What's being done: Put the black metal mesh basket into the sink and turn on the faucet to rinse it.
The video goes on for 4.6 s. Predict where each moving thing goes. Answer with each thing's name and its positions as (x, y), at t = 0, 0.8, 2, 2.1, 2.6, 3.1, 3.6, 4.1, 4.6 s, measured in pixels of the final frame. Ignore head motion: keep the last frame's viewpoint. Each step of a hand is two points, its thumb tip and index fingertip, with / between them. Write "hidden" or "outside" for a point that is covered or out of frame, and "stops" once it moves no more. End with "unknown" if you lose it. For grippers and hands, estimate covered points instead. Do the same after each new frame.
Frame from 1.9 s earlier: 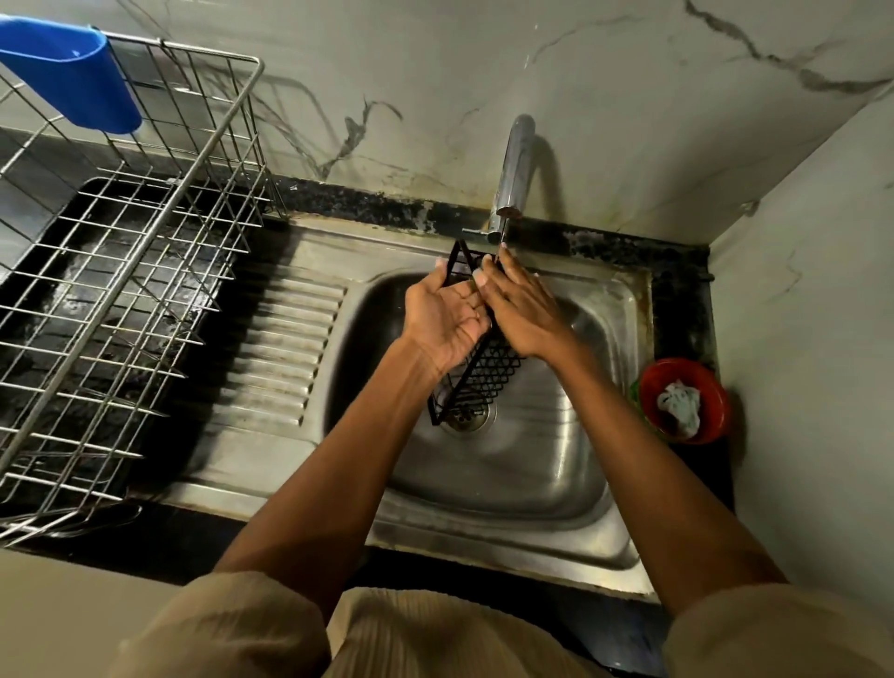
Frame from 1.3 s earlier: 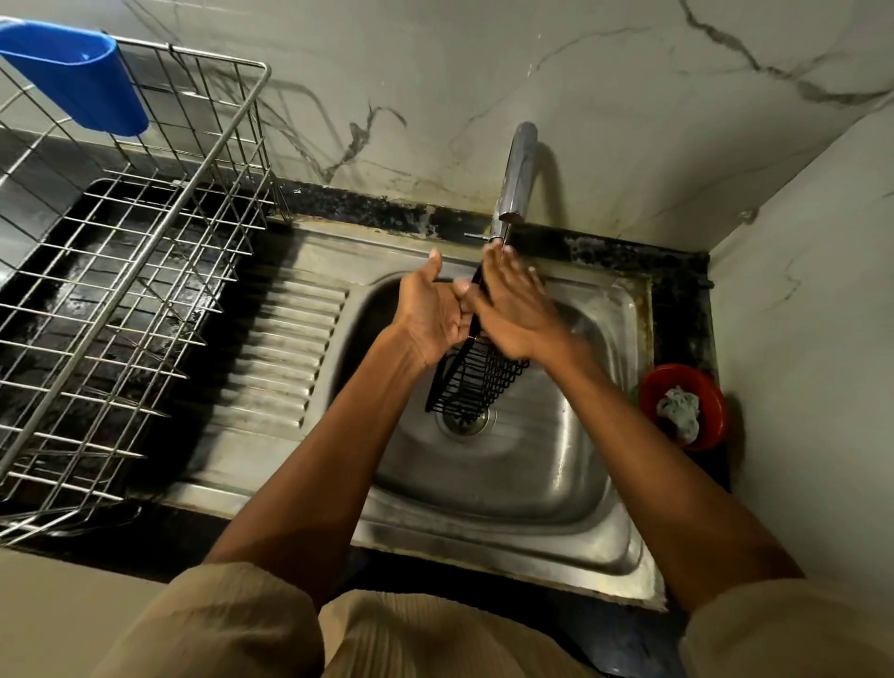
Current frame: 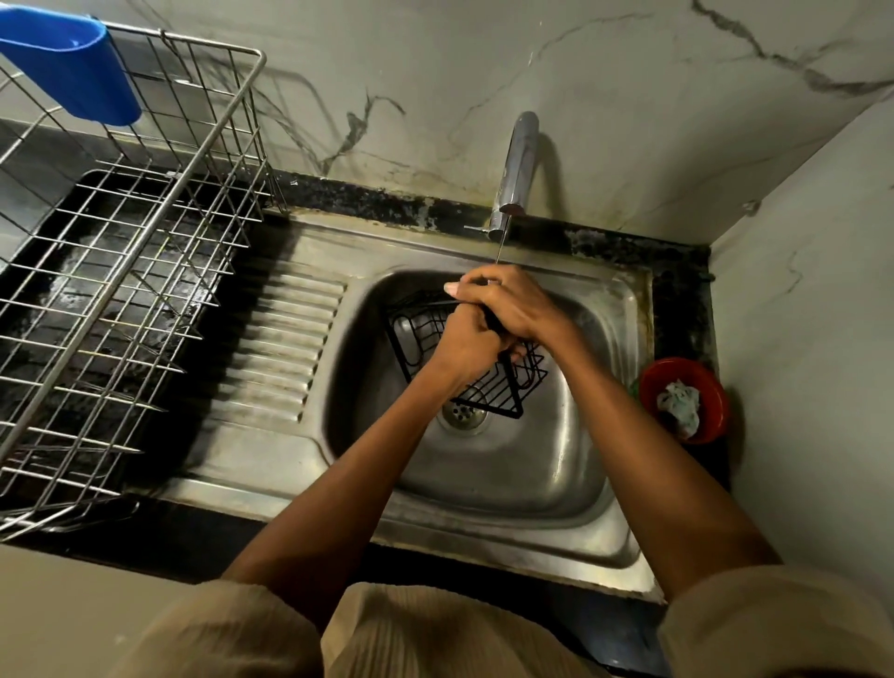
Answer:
black wire mesh basket: (468, 358) (469, 306) (514, 362) (517, 381) (514, 377) (479, 354) (471, 356) (460, 318) (427, 313)
left hand: (501, 338)/(511, 325) (450, 320)/(471, 316) (437, 253)/(504, 273) (447, 253)/(513, 284) (449, 239)/(534, 286) (436, 258)/(464, 259) (414, 246)/(480, 255) (414, 261)/(474, 272) (357, 279)/(403, 280)
right hand: (449, 288)/(458, 297) (514, 334)/(502, 286) (466, 240)/(478, 241) (461, 242)/(469, 252) (459, 219)/(486, 260) (475, 261)/(474, 277) (426, 284)/(432, 241) (474, 265)/(465, 260) (450, 275)/(461, 255)

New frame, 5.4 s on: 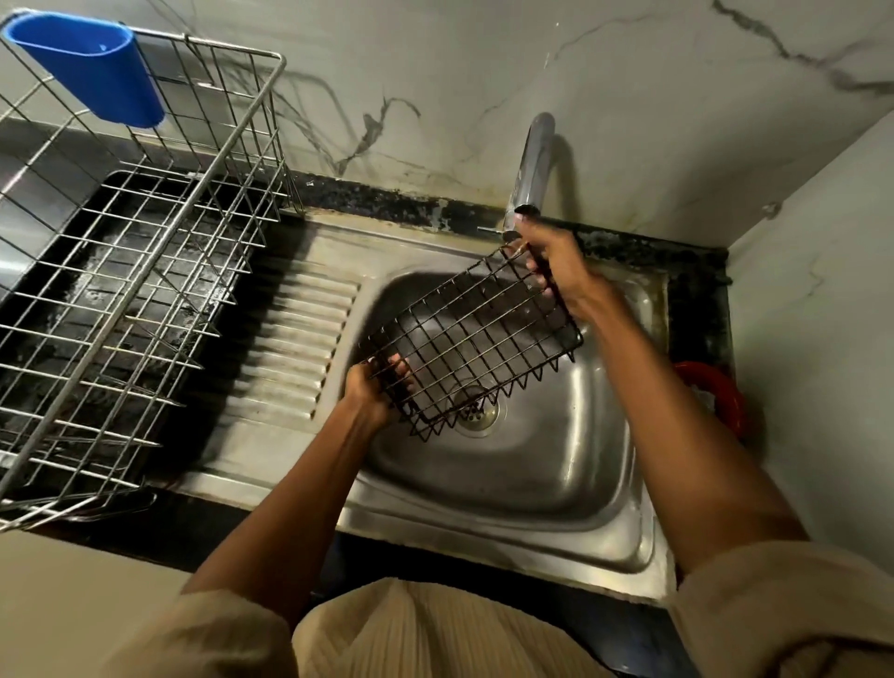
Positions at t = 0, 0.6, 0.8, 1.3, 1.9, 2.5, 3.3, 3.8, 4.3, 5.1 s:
black wire mesh basket: (475, 340) (470, 328) (482, 323) (484, 337) (464, 336) (481, 361) (479, 321) (488, 321) (469, 352) (498, 354)
left hand: (374, 360)/(398, 360) (364, 337)/(380, 339) (409, 289)/(404, 287) (440, 263)/(455, 280) (404, 292)/(412, 290) (379, 336)/(394, 342) (437, 242)/(434, 283) (396, 280)/(412, 289) (374, 358)/(365, 368) (413, 366)/(431, 368)
right hand: (518, 220)/(509, 243) (492, 233)/(519, 265) (489, 232)/(520, 266) (493, 230)/(504, 279) (491, 261)/(489, 236) (492, 262)/(482, 285) (464, 239)/(476, 273) (435, 309)/(445, 265) (503, 264)/(502, 263) (580, 311)/(590, 345)

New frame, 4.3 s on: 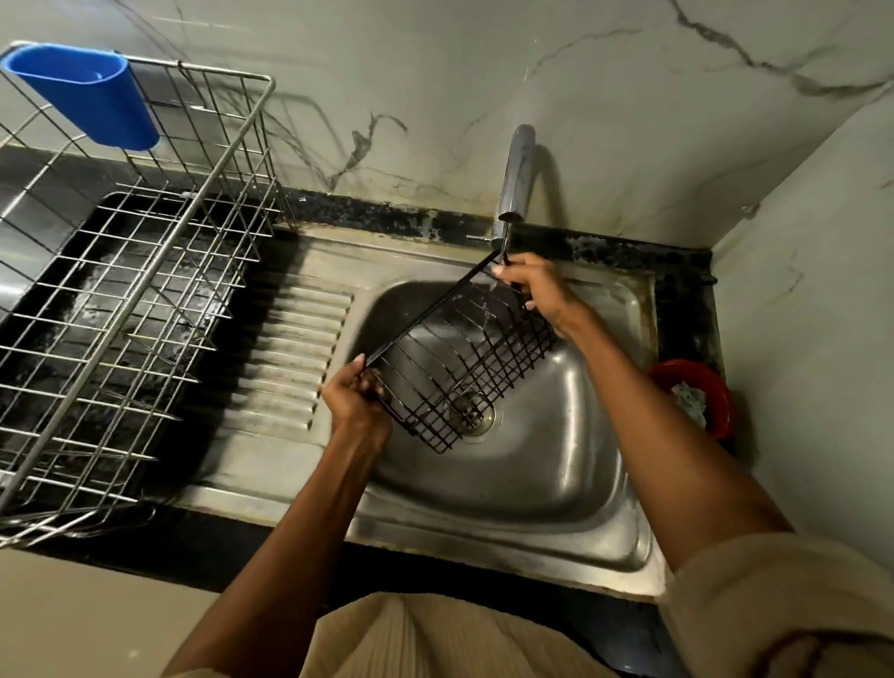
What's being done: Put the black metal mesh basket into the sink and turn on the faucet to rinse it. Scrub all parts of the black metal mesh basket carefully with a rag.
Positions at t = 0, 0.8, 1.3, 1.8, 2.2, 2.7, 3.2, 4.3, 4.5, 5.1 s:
black wire mesh basket: (461, 356) (489, 358) (511, 355) (497, 363) (495, 385) (459, 392) (447, 363) (447, 375) (451, 379) (469, 370)
pale green rag: (690, 403) (690, 403) (646, 381) (602, 359) (567, 343) (463, 316) (479, 315) (472, 319) (481, 309) (473, 303)
left hand: (368, 366)/(359, 375) (406, 372)/(425, 374) (431, 381)/(432, 364) (425, 397)/(421, 359) (417, 409)/(411, 372) (376, 403)/(384, 359) (365, 373)/(381, 352) (356, 413)/(359, 382) (363, 427)/(372, 399) (412, 360)/(393, 291)
right hand: (491, 270)/(490, 269) (566, 312)/(578, 345) (655, 409)/(665, 396) (657, 401)/(678, 392) (574, 339)/(574, 306) (473, 325)/(464, 316) (508, 338)/(491, 311) (501, 327)/(477, 310) (493, 316)/(491, 308) (494, 307)/(464, 300)

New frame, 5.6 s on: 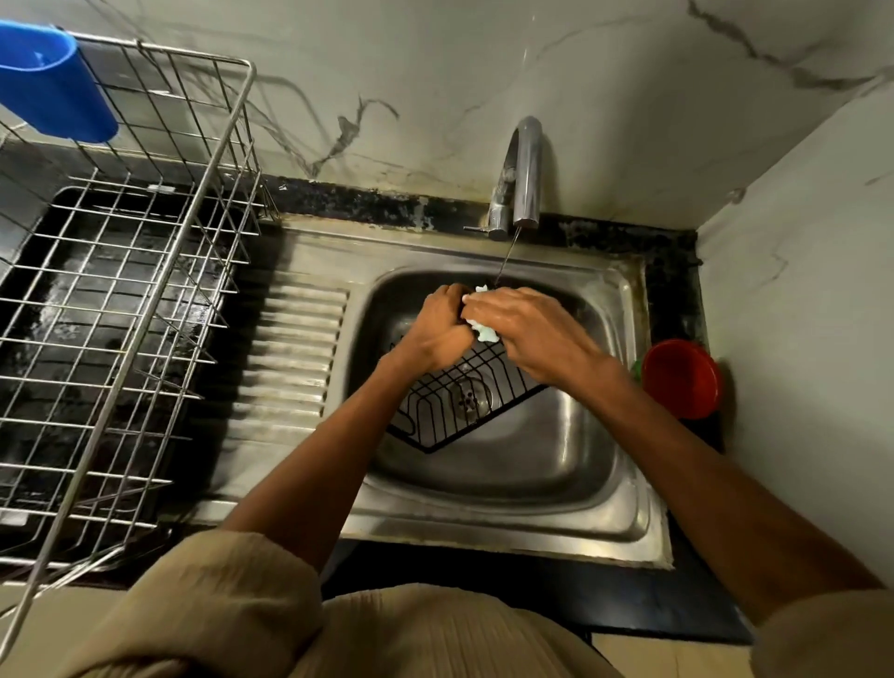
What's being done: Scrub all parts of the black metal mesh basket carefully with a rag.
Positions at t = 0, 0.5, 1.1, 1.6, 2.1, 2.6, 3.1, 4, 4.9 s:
black wire mesh basket: (461, 384) (462, 385) (475, 389) (465, 399) (458, 403) (473, 405) (475, 400) (507, 422) (516, 429)
pale green rag: (482, 322) (498, 304) (496, 309) (484, 309) (480, 317) (480, 307) (474, 297) (515, 281) (515, 303)
left hand: (475, 324)/(474, 310) (468, 353)/(476, 316) (467, 372)/(473, 321) (453, 354)/(448, 329) (442, 370)/(442, 344) (436, 372)/(439, 349) (430, 364)/(435, 351) (450, 387)/(451, 374) (459, 386)/(459, 383)
right hand: (504, 335)/(464, 312) (511, 313)/(477, 299) (494, 305)/(470, 295) (507, 344)/(479, 292) (510, 328)/(485, 296) (511, 321)/(484, 294) (507, 305)/(478, 281) (516, 299)/(513, 265) (488, 328)/(454, 312)

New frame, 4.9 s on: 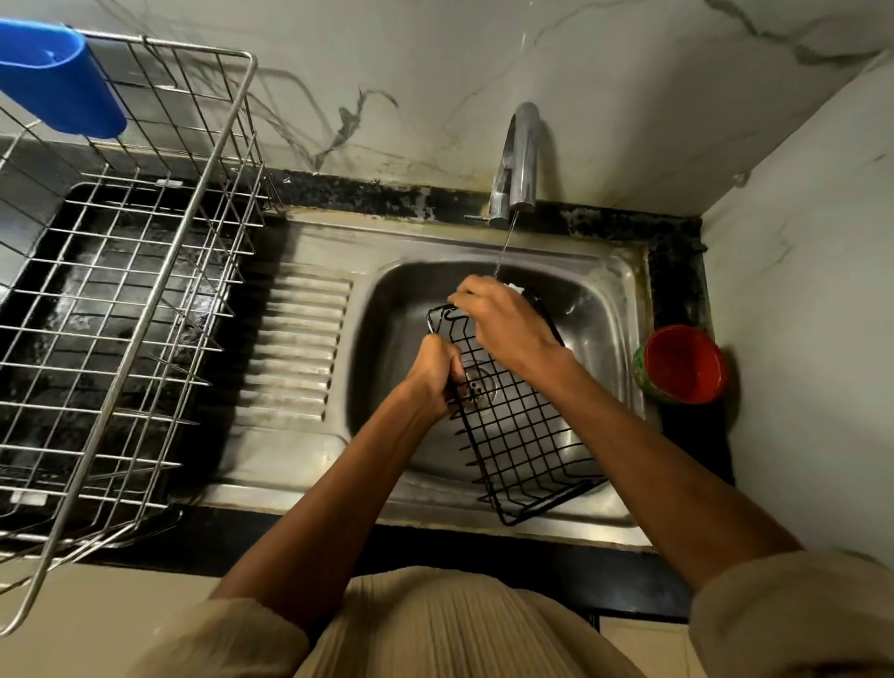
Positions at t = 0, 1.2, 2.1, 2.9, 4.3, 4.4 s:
black wire mesh basket: (514, 412) (487, 379) (486, 334) (502, 340) (521, 361) (514, 355)
pale green rag: (514, 289) (509, 293) (553, 278) (572, 280) (469, 332) (468, 345)
left hand: (458, 370)/(457, 367) (436, 359)/(439, 355) (460, 409)/(472, 443) (486, 299)/(479, 277) (444, 301)/(489, 330) (433, 300)/(476, 329)
right hand: (488, 315)/(454, 298) (515, 311)/(513, 279) (586, 285)/(554, 268) (588, 305)/(572, 253) (472, 373)/(463, 326) (472, 381)/(458, 346)

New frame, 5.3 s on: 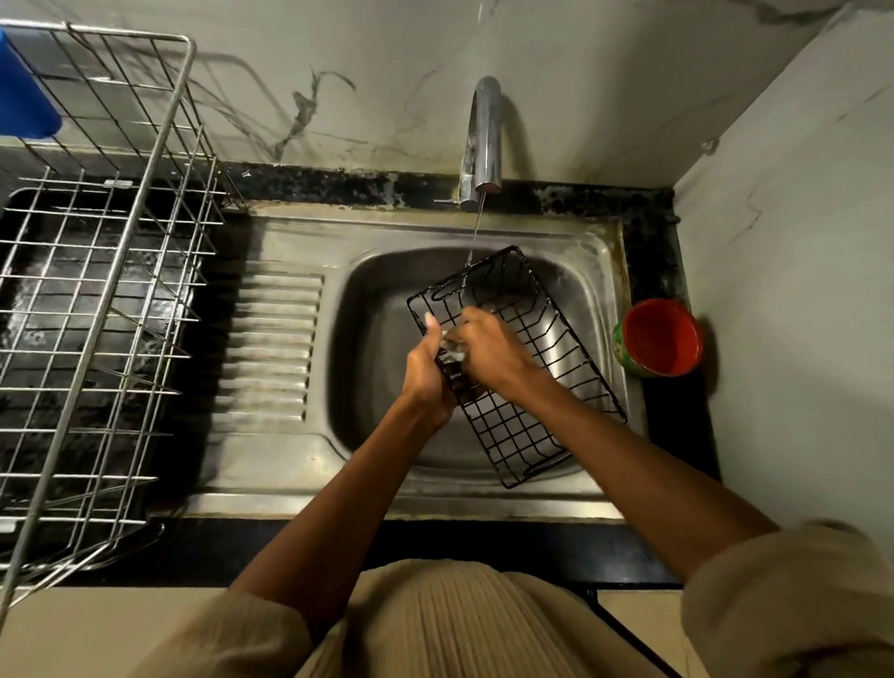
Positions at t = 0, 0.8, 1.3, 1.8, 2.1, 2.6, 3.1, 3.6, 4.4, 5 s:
black wire mesh basket: (520, 363) (499, 345) (517, 364) (476, 325) (494, 332) (464, 326) (466, 325) (467, 329) (490, 341) (502, 363)
pale green rag: (453, 347) (453, 334) (442, 298) (462, 389) (440, 353) (451, 355) (422, 369) (418, 372) (433, 346) (424, 331)
left hand: (428, 316)/(479, 339) (442, 320)/(437, 325) (455, 305)/(455, 319) (413, 284)/(415, 304) (408, 303)/(446, 319) (361, 315)/(414, 314) (366, 315)/(418, 318) (363, 320)/(415, 325) (382, 305)/(440, 319) (411, 311)/(454, 322)
right hand: (458, 342)/(454, 345) (448, 332)/(444, 340) (460, 301)/(456, 287) (486, 401)/(470, 383) (448, 357)/(439, 343) (468, 357)/(476, 309) (431, 367)/(429, 352) (433, 384)/(409, 361) (445, 353)/(421, 328) (416, 325)/(408, 309)

